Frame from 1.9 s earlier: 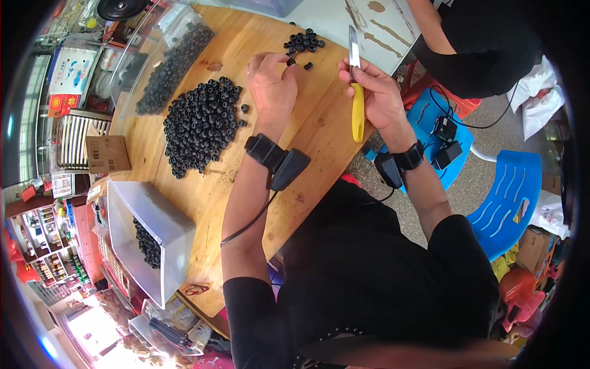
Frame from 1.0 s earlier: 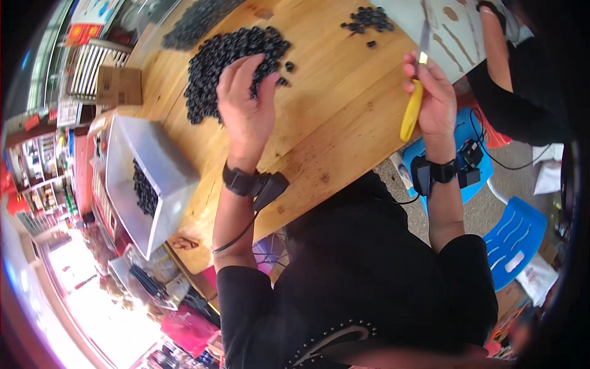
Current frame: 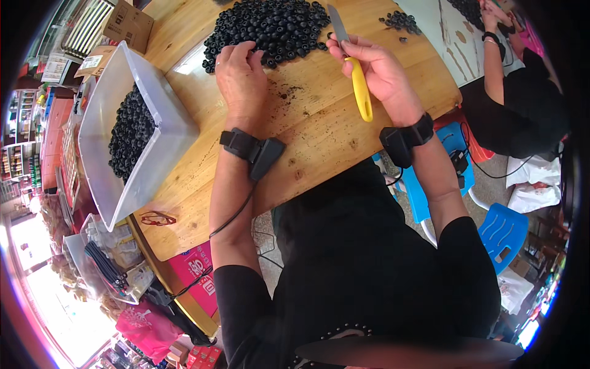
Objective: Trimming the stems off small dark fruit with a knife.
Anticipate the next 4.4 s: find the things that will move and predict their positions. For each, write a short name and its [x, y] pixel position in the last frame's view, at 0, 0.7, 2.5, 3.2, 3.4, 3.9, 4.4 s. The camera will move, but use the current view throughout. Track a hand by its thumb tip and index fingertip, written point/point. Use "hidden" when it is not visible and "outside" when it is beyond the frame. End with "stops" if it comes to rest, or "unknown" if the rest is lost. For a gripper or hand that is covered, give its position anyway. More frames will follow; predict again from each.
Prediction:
yellow-handled knife: [352, 61] [344, 56] [264, 54] [264, 52] [260, 59] [259, 57] [262, 49]
small dark fruit: hidden [243, 74] [245, 61] stops
left hand: [258, 53]/[254, 48] [251, 74]/[244, 68] [243, 68]/[241, 53] [253, 70]/[246, 52] [250, 69]/[242, 54] [248, 70]/[241, 55] [245, 68]/[247, 52]
right hand: [348, 41]/[334, 35] [335, 40]/[322, 34] [256, 52]/[245, 46] [256, 52]/[245, 46] [252, 60]/[241, 53] [252, 56]/[243, 53] [254, 50]/[245, 50]

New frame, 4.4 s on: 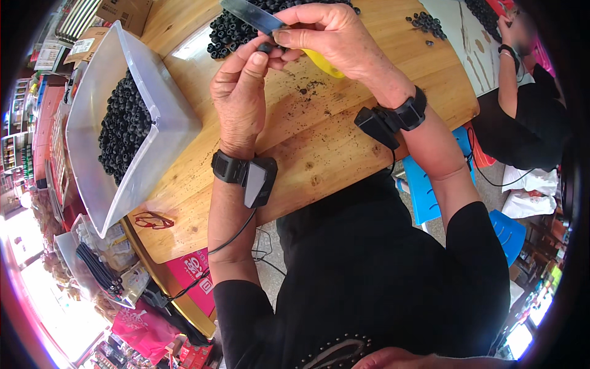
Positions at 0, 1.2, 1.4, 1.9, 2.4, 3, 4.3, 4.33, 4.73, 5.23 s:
yellow-handled knife: [288, 35] [279, 42] [287, 39] [285, 38] [283, 42] [288, 38] [311, 21] [311, 20] [316, 16] [324, 10]
small dark fruit: [264, 49] [265, 54] [267, 52] [268, 54] [269, 56] [261, 54] [242, 46] [243, 46] [209, 48] hidden
left hand: [264, 56]/[267, 37] [267, 62]/[266, 45] [268, 62]/[266, 43] [267, 62]/[267, 46] [269, 64]/[270, 47] [264, 64]/[264, 39] [228, 53]/[253, 28] [229, 54]/[254, 28] [191, 66]/[211, 31] [129, 91]/[123, 76]
right hand: [278, 36]/[266, 35] [280, 43]/[266, 35] [282, 41]/[266, 34] [281, 41]/[267, 35] [279, 44]/[267, 39] [286, 36]/[267, 28] [298, 6]/[287, 6] [299, 5]/[288, 5] [303, 1]/[294, 1] outside

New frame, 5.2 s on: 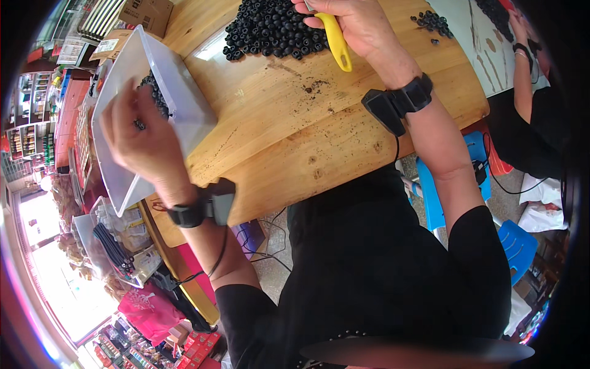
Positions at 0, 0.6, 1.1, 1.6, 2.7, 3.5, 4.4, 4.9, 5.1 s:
yellow-handled knife: [323, 14] [319, 11] [290, 40] [278, 44] [273, 55] [272, 50] [271, 58] [279, 48] [273, 59]
small dark fruit: hidden [259, 58] [266, 53] [254, 57] [265, 65] [267, 67] [263, 68] [271, 68] [265, 71]
left hand: [149, 90]/[143, 78] [265, 55]/[258, 50] [272, 59]/[263, 42] [257, 64]/[247, 45] [268, 75]/[253, 54] [269, 76]/[260, 54] [260, 70]/[267, 62] [264, 70]/[274, 60] [260, 71]/[269, 63]
right hand: outside outside [279, 35]/[266, 30] [274, 50]/[260, 40] [276, 61]/[259, 51] [277, 58]/[262, 47] [273, 62]/[257, 55] [282, 56]/[265, 52] [274, 61]/[257, 51]

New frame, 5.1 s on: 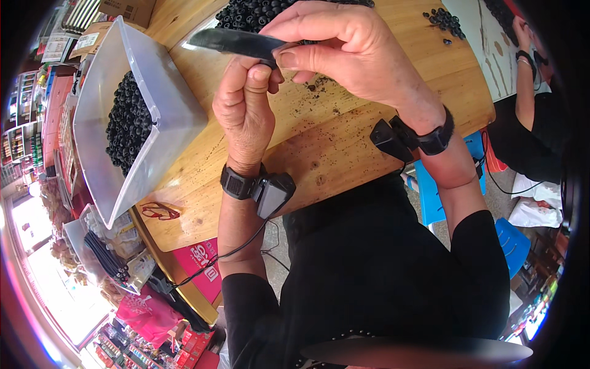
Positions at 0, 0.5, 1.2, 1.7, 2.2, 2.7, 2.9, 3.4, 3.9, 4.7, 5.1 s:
yellow-handled knife: [281, 52] [288, 31] [281, 45] [286, 41] [284, 40] [280, 46] [283, 45] [283, 39] [289, 36] [281, 39] [278, 42]
small dark fruit: [267, 65] [272, 60] [267, 61] [270, 51] [265, 51] [269, 57] [271, 59] [273, 58] [277, 55] [271, 56] [269, 57]
left hand: [262, 65]/[272, 55] [263, 64]/[278, 50] [256, 66]/[274, 48] [258, 58]/[264, 37] [263, 60]/[261, 36] [273, 65]/[265, 40] [278, 69]/[269, 41] [280, 69]/[267, 40] [278, 69]/[265, 40] [274, 68]/[264, 43] [273, 67]/[264, 43]
right hand: [282, 55]/[261, 41] [288, 42]/[273, 34] [291, 51]/[269, 38] [288, 46]/[268, 32] [289, 42]/[267, 27] [284, 55]/[260, 35] [286, 51]/[265, 34] [283, 41]/[263, 30] [291, 51]/[269, 42] [282, 45]/[264, 35] [279, 43]/[266, 33]

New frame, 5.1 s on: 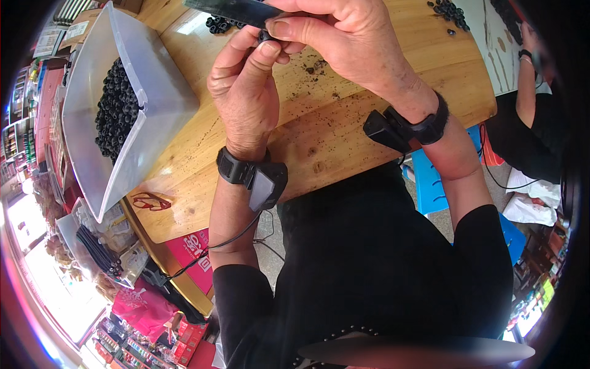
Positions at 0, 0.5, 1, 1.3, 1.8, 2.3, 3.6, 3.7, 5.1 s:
yellow-handled knife: [277, 19] outside outside outside outside outside [284, 12] [285, 11] [277, 22]
small dark fruit: [265, 37] [268, 33] [278, 38] [199, 39] hidden hidden hidden hidden hidden
small dark fruit: hidden hidden hidden hidden hidden [265, 32] [251, 29] [252, 28] [262, 36]
left hand: [270, 47]/[260, 22] [276, 50]/[263, 11] [294, 54]/[276, 21] [215, 46]/[184, 26] [161, 58]/[146, 39] [277, 33]/[265, 24] [246, 40]/[246, 19] [247, 40]/[247, 18] [256, 45]/[260, 21]
right hand: [278, 21]/[264, 10] outside outside outside outside outside [284, 21]/[266, 7] [283, 21]/[266, 7] [280, 30]/[259, 12]

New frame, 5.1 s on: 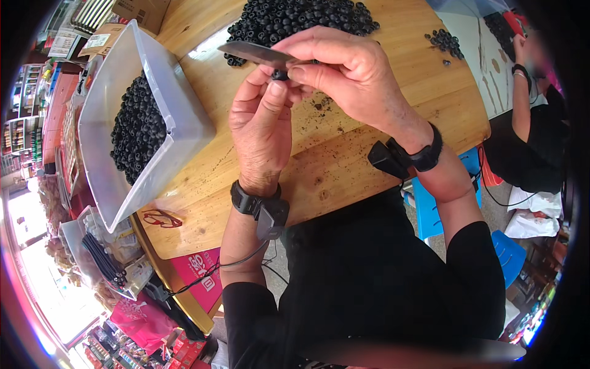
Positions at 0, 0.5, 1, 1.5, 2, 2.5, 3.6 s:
left hand: [274, 83]/[278, 61] [280, 88]/[275, 62] [281, 85]/[281, 61] [262, 89]/[281, 71] [275, 88]/[288, 74] [274, 87]/[282, 66] [270, 83]/[285, 68]

